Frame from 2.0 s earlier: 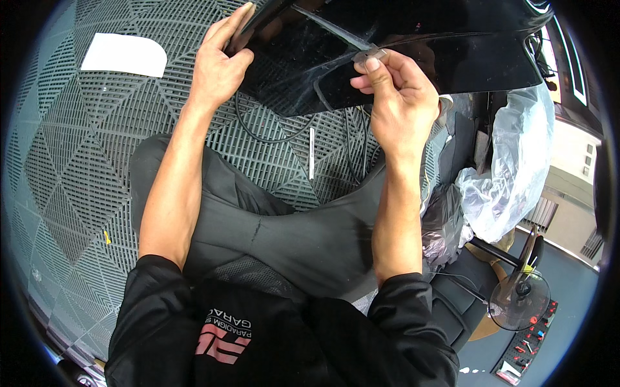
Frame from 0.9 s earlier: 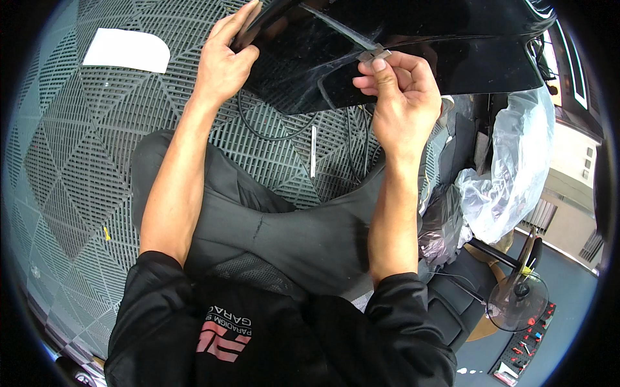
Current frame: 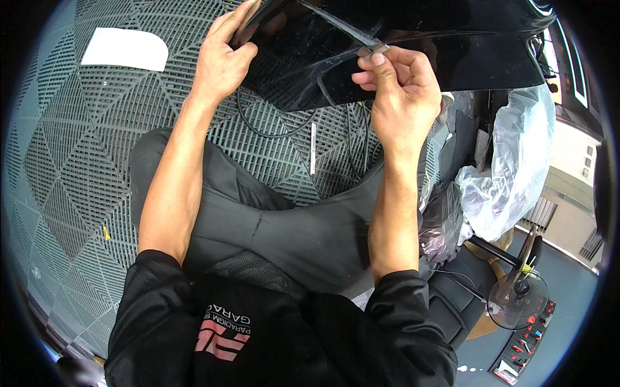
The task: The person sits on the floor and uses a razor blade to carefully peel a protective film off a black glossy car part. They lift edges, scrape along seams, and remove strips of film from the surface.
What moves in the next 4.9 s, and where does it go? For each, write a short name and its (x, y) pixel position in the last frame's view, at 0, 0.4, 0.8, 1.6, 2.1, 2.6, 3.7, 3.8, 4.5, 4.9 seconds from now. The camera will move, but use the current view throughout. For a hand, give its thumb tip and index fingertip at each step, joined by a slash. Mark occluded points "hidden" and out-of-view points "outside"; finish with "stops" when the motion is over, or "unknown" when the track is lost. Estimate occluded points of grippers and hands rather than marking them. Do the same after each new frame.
left hand: (244, 47)/(248, 3) (245, 47)/(249, 3) (245, 48)/(249, 3) (253, 47)/outside (251, 47)/(256, 1) (247, 50)/(257, 2) (251, 52)/(258, 4) (251, 51)/(258, 4) (253, 48)/(260, 2) (253, 49)/(262, 2)

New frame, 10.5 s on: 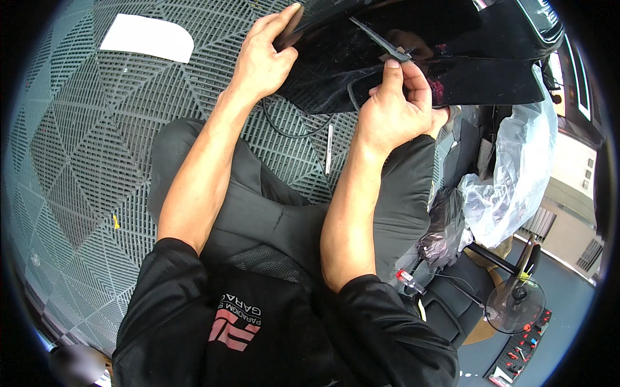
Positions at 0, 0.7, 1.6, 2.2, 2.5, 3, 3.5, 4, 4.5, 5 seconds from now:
small metal razor blade: (392, 56) (395, 56) (394, 56) (391, 53) (391, 52) (385, 49) (380, 45) (372, 40) (364, 32) (356, 27)
right hand: (393, 62)/(398, 64) (398, 62)/(402, 65) (395, 61)/(400, 64) (392, 58)/(397, 63) (390, 58)/(394, 63) (388, 53)/(393, 58) (380, 48)/(386, 55) (373, 45)/(379, 51) (362, 39)/(367, 44) (356, 33)/(361, 37)

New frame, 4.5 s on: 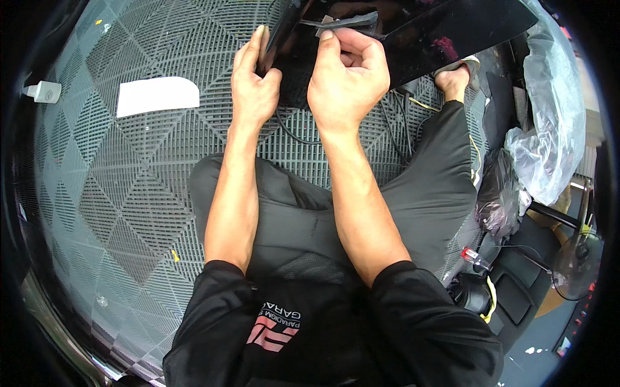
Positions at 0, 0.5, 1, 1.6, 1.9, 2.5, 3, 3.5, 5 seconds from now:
small metal razor blade: (325, 25) (315, 24) (310, 22) (305, 21) (303, 21) (319, 36) (373, 171) (428, 200) (376, 155)
strip of protective film: (342, 22) (339, 19) (338, 15) (341, 16) (342, 21) (348, 35) hidden hidden hidden
left hand: (271, 72)/(261, 30) (270, 73)/(260, 30) (269, 73)/(260, 29) (270, 73)/(261, 30) (271, 72)/(262, 30) (268, 73)/(261, 29) (281, 70)/(250, 29) (340, 48)/outside (183, 240)/(159, 238)
right hand: (328, 33)/(335, 35) (318, 30)/(325, 32) (314, 28)/(320, 30) (309, 27)/(316, 29) (306, 29)/(314, 30) (315, 47)/(324, 44) (365, 179)/(379, 176) (426, 206)/(434, 197) (375, 169)/(377, 153)

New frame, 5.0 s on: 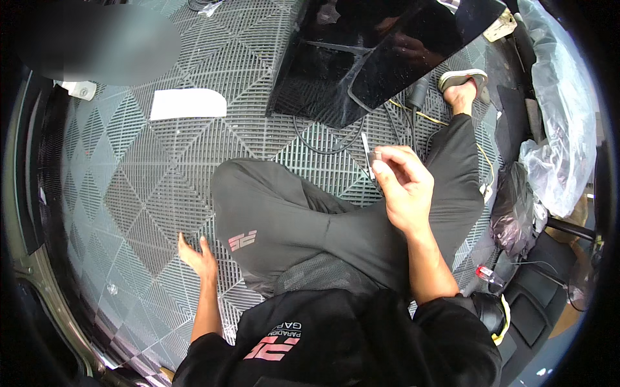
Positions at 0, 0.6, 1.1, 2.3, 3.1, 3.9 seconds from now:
small metal razor blade: (375, 155) (293, 131) (213, 115) (368, 58) (371, 56) (372, 53)
left hand: (201, 237)/(178, 233) (225, 254)/(197, 242) (204, 246)/(191, 242) (313, 68)/(284, 3) (293, 67)/(291, 14) (293, 65)/(296, 31)
right hand: (374, 168)/(375, 153) (186, 134)/(183, 128) (224, 124)/(218, 114) (371, 65)/(377, 59) (375, 62)/(380, 57) (376, 59)/(379, 55)

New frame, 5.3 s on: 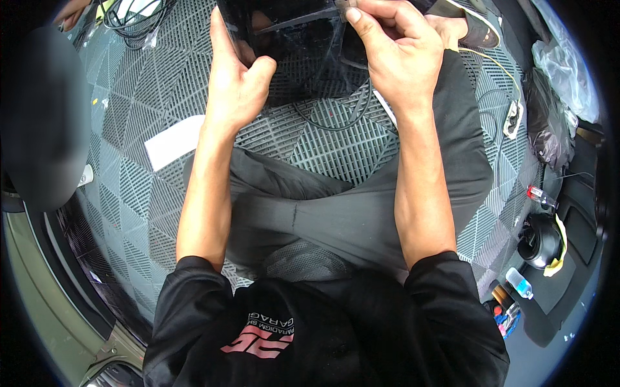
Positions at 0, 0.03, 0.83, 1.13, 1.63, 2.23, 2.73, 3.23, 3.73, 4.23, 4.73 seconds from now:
right hand: (355, 12)/(357, 5) (355, 13)/(357, 5) (355, 9)/(359, 0) (356, 11)/(362, 5) (358, 13)/(364, 10) (360, 22)/(364, 12) (360, 19)/(367, 14) (358, 15)/(365, 11) stops

